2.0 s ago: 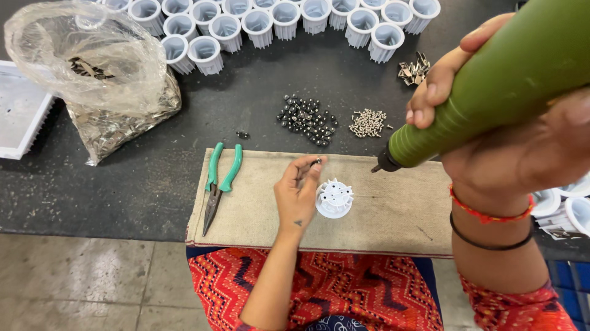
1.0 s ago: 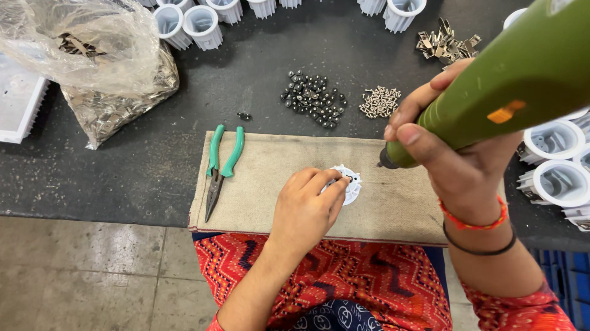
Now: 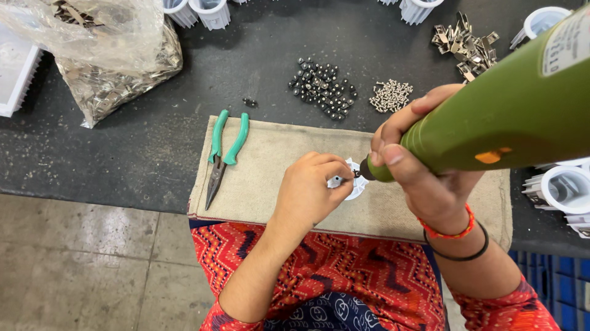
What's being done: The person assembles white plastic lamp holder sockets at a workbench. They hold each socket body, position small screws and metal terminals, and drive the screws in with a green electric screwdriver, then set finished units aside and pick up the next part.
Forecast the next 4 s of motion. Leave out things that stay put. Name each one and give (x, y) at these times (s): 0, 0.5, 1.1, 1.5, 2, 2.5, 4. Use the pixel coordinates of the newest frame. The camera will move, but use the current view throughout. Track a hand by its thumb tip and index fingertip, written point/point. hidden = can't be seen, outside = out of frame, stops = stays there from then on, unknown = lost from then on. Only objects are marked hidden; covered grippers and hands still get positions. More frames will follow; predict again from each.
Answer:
green electric screwdriver: (489, 121) (490, 115) (483, 127) (480, 118) (496, 112) (495, 126) (486, 104)
left hand: (350, 181)/(347, 177) (354, 183)/(347, 169) (373, 194)/(352, 152) (376, 194)/(354, 151) (376, 193)/(355, 151) (376, 193)/(355, 151) (368, 184)/(343, 143)
right hand: (389, 147)/(424, 112) (402, 130)/(443, 94) (404, 139)/(443, 106) (402, 135)/(435, 100) (426, 123)/(461, 91) (430, 133)/(468, 103) (427, 115)/(463, 85)

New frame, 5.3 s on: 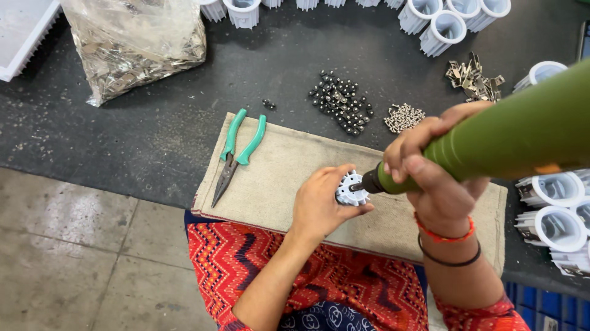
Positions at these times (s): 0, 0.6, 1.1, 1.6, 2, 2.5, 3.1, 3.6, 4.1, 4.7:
green electric screwdriver: (484, 143) (505, 95) (560, 38) outside stops
white plastic lamp socket: (351, 189) (353, 184) (342, 168) (331, 170) (331, 171) (325, 169) (328, 171) (327, 170) (332, 170) (332, 173)
metal spring clip: hidden hidden hidden hidden hidden hidden hidden hidden (457, 99) (391, 186)
left hand: (373, 207)/(352, 166) (369, 203)/(349, 164) (358, 184)/(335, 148) (348, 174)/(319, 151) (333, 158)/(322, 165) (331, 166)/(314, 149) (339, 172)/(321, 148) (336, 168)/(322, 149) (352, 181)/(326, 145) (350, 184)/(328, 149)
right hand: (417, 157)/(445, 130) (418, 139)/(441, 103) (423, 160)/(432, 135) (385, 194)/(386, 184) (385, 190)/(384, 185) (433, 106)/(478, 91) (370, 128)/(381, 114) (434, 54)/(453, 36) (439, 95)/(445, 94) (398, 197)/(400, 180)

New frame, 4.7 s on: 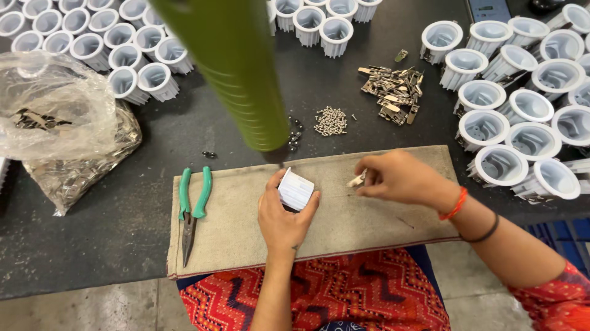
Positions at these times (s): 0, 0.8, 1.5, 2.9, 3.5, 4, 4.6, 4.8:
white plastic lamp socket: (296, 190) (302, 194) (320, 204) (312, 194) (309, 189) (313, 187) (318, 188) (322, 190)
metal spring clip: (357, 180) (358, 186) (359, 197) (315, 191) (311, 191) (315, 185) (321, 188) (325, 190)
left hand: (317, 194)/(284, 171) (324, 201)/(287, 171) (335, 216)/(309, 178) (328, 202)/(307, 169) (323, 198)/(297, 168) (327, 191)/(311, 163) (333, 196)/(319, 166) (336, 198)/(323, 167)
right hand: (366, 188)/(363, 171) (369, 194)/(372, 184) (372, 203)/(368, 190) (324, 201)/(318, 194) (325, 204)/(317, 195) (356, 124)/(359, 120) stops

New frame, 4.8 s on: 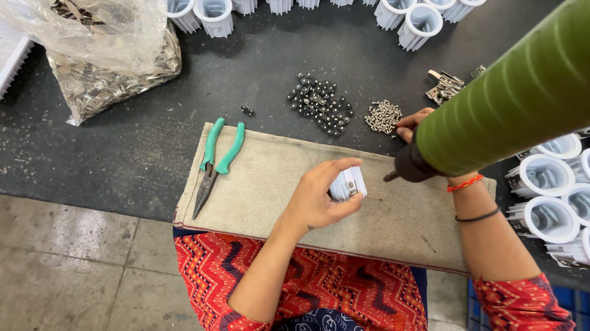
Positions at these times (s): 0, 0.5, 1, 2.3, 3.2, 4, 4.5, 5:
green electric screwdriver: (507, 101) (507, 101) (507, 101) (507, 101) (503, 123) (490, 152) (499, 167) (496, 206)
white plastic lamp socket: (348, 184) (349, 185) (351, 185) (351, 182) (352, 181) (352, 182) (355, 185) (363, 189)
metal spring clip: (351, 185) (353, 187) (355, 186) (361, 182) (355, 182) (359, 183) (361, 185) (368, 192)
small silver screw: hidden hidden (377, 179) (363, 183) (357, 184) (358, 182) (362, 184) (369, 193)
left hand: (360, 196)/(358, 161) (360, 197)/(359, 162) (363, 197)/(363, 161) (366, 195)/(364, 149) (364, 193)/(362, 154) (368, 192)/(364, 152) (370, 195)/(365, 155) (377, 203)/(372, 164)
right hand: (399, 130)/(400, 127) (410, 131)/(407, 115) (385, 181)/(383, 170) (371, 178)/(371, 173) (446, 126)/(466, 106) (443, 154)/(462, 136) (433, 166)/(459, 147) (436, 194)/(467, 168)

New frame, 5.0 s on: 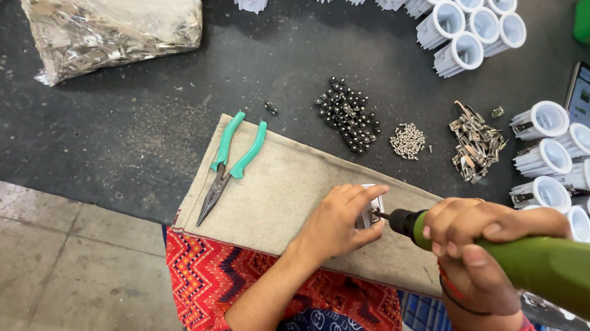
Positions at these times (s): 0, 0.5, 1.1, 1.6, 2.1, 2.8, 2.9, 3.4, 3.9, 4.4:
green electric screwdriver: (502, 253) (530, 185) outside outside outside outside (575, 68) outside (550, 170) (505, 200)
white plastic lamp socket: (371, 208) (365, 199) (354, 187) (349, 204) (347, 205) (347, 189) (345, 189) (345, 191) stops
metal spring clip: (375, 212) (370, 200) (358, 187) (358, 205) (351, 209) (349, 188) (346, 188) (347, 189) (349, 191) (352, 194)
small silver screw: (376, 213) (370, 199) hidden hidden hidden hidden hidden hidden hidden hidden
left hand: (381, 224)/(385, 185) (376, 210)/(382, 175) (363, 206)/(352, 169) (367, 218)/(350, 190) (366, 223)/(347, 197) (360, 203)/(348, 163) (360, 204)/(348, 162) (359, 201)/(346, 163) (359, 199)/(352, 168) (363, 202)/(355, 173)
right hand: (473, 247)/(505, 226) (465, 201)/(484, 182) (479, 185)/(503, 151) (357, 220)/(366, 206) (363, 220)/(366, 205) (572, 178)/(573, 109) (588, 166)/outside outside outside outside/(523, 191)

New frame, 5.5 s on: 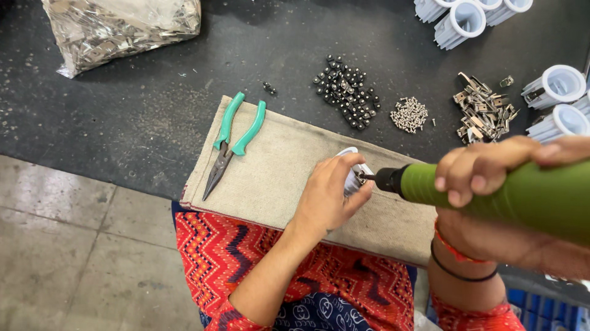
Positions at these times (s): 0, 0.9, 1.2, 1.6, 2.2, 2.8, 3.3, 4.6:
green electric screwdriver: (502, 193) (501, 208) (496, 189) (498, 196) (492, 197) (495, 210) (505, 170) (471, 1)
white plastic lamp socket: (355, 172) (356, 174) (355, 173) (356, 172) (358, 172) (360, 176) (357, 173) (341, 166)
metal spring clip: (360, 176) (362, 181) (362, 180) (362, 178) (363, 178) (368, 186) (364, 177) hidden
left hand: (371, 186)/(360, 159) (373, 191)/(363, 165) (374, 189)/(363, 163) (373, 187)/(362, 161) (374, 187)/(363, 160) (379, 195)/(370, 168) (375, 187)/(360, 154) (348, 184)/(336, 152)
right hand: outside/(536, 170) (509, 215)/(546, 172) (549, 208)/(540, 165) (578, 224)/(564, 169) (566, 224)/(553, 174) (553, 248)/(568, 194) (537, 195)/(532, 145) (346, 184)/(351, 156)

